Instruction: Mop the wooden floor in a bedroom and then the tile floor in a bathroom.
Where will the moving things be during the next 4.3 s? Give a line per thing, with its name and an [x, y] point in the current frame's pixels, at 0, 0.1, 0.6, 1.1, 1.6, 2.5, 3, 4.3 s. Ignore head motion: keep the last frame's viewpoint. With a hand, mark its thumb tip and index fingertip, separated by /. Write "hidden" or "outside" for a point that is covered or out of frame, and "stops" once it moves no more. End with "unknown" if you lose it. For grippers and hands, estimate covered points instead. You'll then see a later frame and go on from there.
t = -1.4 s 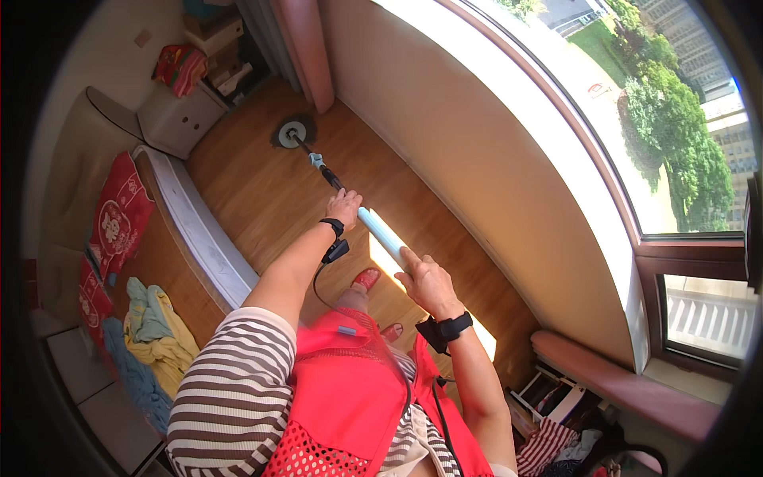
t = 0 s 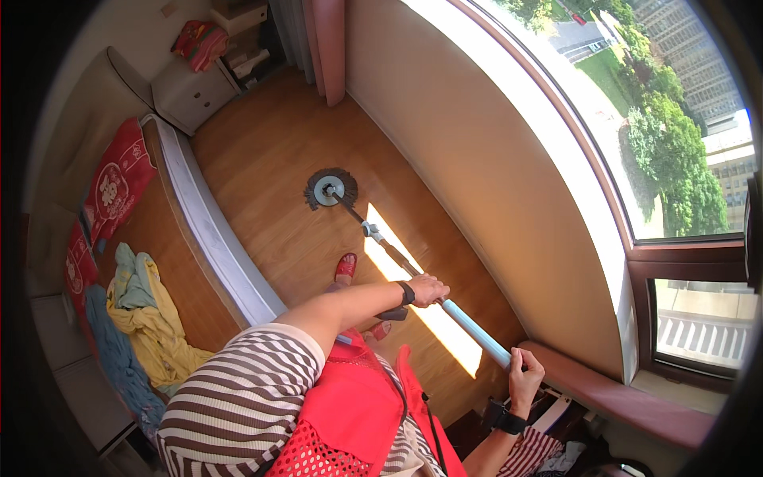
spin mop with light blue handle and round gray head: [391, 252] [367, 220] [291, 147] [352, 244] [382, 305] [241, 117] [261, 168] [259, 130]
left hand: [435, 301]/[440, 298] [407, 262]/[411, 259] [320, 185]/[326, 175] [396, 294]/[396, 285] [427, 365]/[431, 358] [283, 158]/[284, 139] [310, 217]/[318, 211] [299, 177]/[304, 167]
right hand: [517, 350]/[516, 352] [481, 312]/[485, 309] [353, 222]/[357, 204] [454, 358]/[457, 338] [488, 423]/[494, 406] [277, 158]/[285, 148] [324, 247]/[326, 227] [302, 192]/[313, 183]

